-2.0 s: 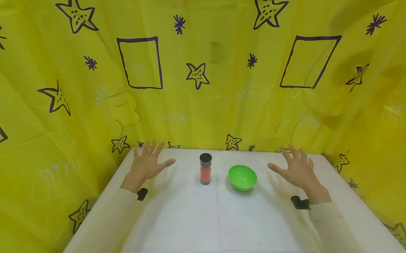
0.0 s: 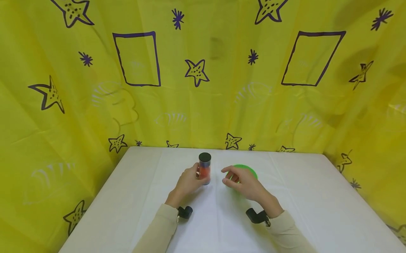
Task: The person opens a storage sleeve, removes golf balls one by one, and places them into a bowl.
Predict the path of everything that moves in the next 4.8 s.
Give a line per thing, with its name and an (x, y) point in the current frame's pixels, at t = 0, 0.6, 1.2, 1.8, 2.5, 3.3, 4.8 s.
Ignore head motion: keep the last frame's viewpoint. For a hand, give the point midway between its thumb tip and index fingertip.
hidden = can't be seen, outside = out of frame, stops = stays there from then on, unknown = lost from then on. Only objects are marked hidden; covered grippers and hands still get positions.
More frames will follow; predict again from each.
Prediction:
clear plastic storage sleeve: (204, 171) (209, 173) (215, 173) (217, 172) (216, 173) (215, 174) (211, 178)
black round cap: (205, 157) (214, 163) (229, 168) stops
blue golf ball: (205, 164) (211, 168) (221, 171) (226, 170) (226, 171) (225, 172) (220, 175)
orange golf ball: (205, 171) (208, 173) (213, 173) (216, 172) (216, 173) (214, 174) (209, 178)
left hand: (210, 174) (213, 174) (217, 176) (220, 175) (221, 176) (220, 177) (216, 182)
right hand: (225, 178) (228, 172) (229, 168) (234, 167) (233, 168) (232, 170) (231, 172)

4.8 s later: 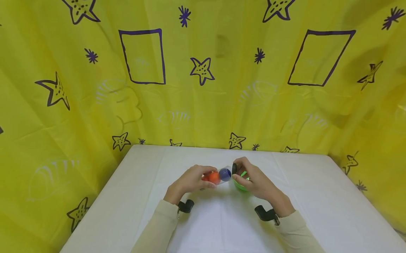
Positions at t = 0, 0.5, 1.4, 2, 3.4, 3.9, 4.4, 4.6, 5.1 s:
clear plastic storage sleeve: (215, 177) (213, 172) (205, 164) (204, 163) (206, 165) (207, 164) (209, 166) stops
black round cap: (235, 169) (237, 170) (223, 183) (216, 195) (219, 200) stops
blue golf ball: (225, 174) (222, 169) (213, 161) (212, 160) (215, 163) (216, 163) (219, 166) stops
orange golf ball: (214, 177) (211, 172) (203, 165) (202, 164) (204, 165) (205, 164) (208, 166) stops
orange golf ball: (205, 178) (203, 174) (194, 167) (194, 167) (196, 167) (197, 166) stops
left hand: (221, 182) (217, 176) (208, 168) (207, 167) (209, 167) (210, 167) (213, 168) stops
right hand: (236, 171) (238, 172) (226, 185) (220, 197) (223, 202) (225, 185) (231, 171) stops

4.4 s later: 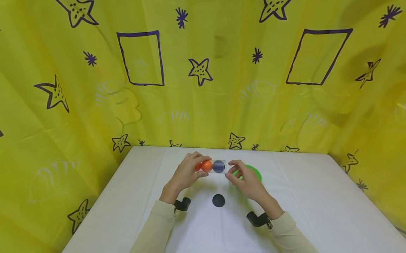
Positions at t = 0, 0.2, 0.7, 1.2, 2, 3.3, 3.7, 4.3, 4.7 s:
blue golf ball: (218, 167) (220, 168) (220, 169) (220, 168) (230, 169) (231, 169) (232, 169) (241, 165) (245, 166)
orange golf ball: (207, 166) (208, 167) (208, 167) (207, 166) (217, 166) stops
orange golf ball: (198, 167) (199, 167) (199, 166) (199, 165) (205, 164) stops
right hand: (230, 171) (229, 170) (229, 171) (229, 171) (230, 171) (233, 171) (235, 170) (244, 167) (248, 167)

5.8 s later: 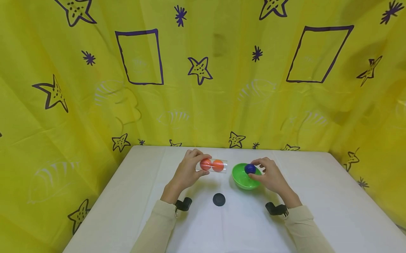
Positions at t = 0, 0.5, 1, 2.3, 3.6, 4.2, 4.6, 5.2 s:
blue golf ball: (250, 169) (249, 173) (248, 174) (242, 178) stops
orange golf ball: (218, 166) (218, 166) (217, 166) (220, 167) (234, 169) (234, 169) (235, 168) (240, 166)
orange golf ball: (206, 164) (206, 164) (206, 164) (208, 165) (221, 166) stops
right hand: (253, 170) (252, 174) (251, 175) (243, 167) (235, 171) (236, 172) (236, 171) (242, 169)

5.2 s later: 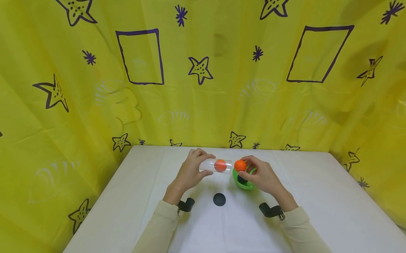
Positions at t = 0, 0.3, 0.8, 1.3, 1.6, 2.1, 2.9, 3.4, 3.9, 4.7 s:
orange golf ball: (240, 166) (245, 164) (252, 164) (256, 166) (256, 168) (254, 171) (251, 177) stops
orange golf ball: (220, 166) (220, 166) (219, 165) (220, 166) (220, 166) (220, 166) (220, 166) (221, 167) (222, 167) (228, 168)
right hand: (243, 169) (247, 167) (255, 166) (258, 167) (258, 169) (256, 172) (258, 173) (258, 169) (242, 170) (234, 171)

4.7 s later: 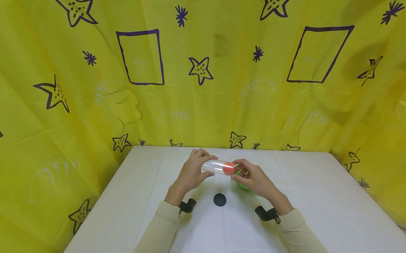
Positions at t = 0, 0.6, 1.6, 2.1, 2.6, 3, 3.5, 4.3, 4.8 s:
clear plastic storage sleeve: (218, 167) (217, 165) (216, 164) (215, 164) (215, 164) (215, 163) (214, 161) (213, 159) (209, 160)
orange golf ball: (228, 169) (236, 169) (243, 167) (251, 165) (253, 169) (253, 174) (252, 178) (249, 182) (249, 182)
right hand: (235, 171) (237, 172) (245, 170) (253, 169) (256, 172) (255, 178) (254, 182) (256, 179) (256, 176)

